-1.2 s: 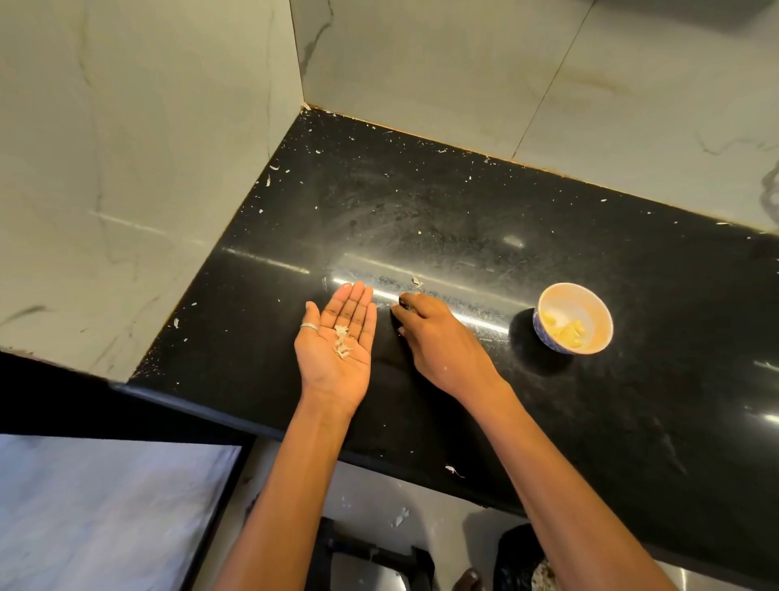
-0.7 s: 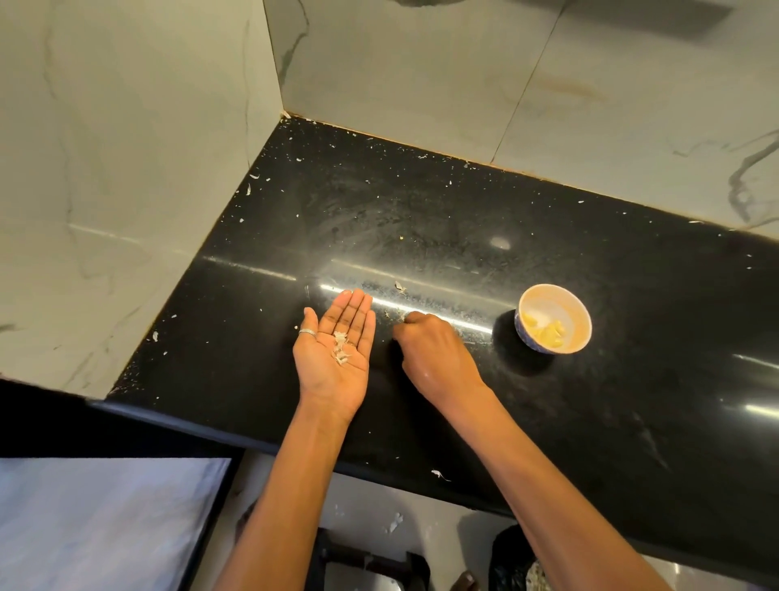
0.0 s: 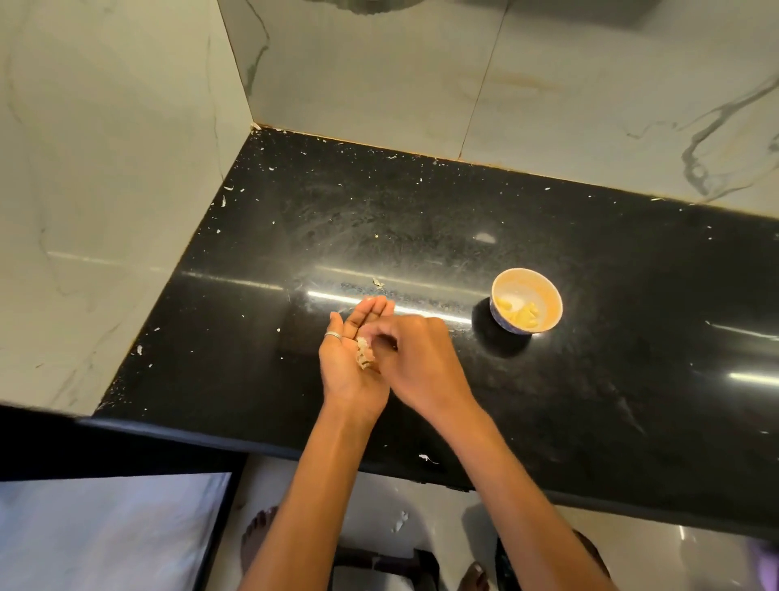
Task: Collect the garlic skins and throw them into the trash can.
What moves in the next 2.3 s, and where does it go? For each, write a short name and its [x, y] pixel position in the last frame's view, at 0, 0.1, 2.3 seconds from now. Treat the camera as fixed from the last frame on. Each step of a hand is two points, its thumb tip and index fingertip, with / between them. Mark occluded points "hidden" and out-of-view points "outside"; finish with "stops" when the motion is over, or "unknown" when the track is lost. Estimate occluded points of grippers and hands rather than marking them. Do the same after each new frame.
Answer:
left hand: [338, 315]/[377, 302] [354, 317]/[394, 307] [650, 581]/[619, 584]
right hand: [375, 340]/[356, 334] [383, 347]/[369, 348] [642, 579]/[621, 563]

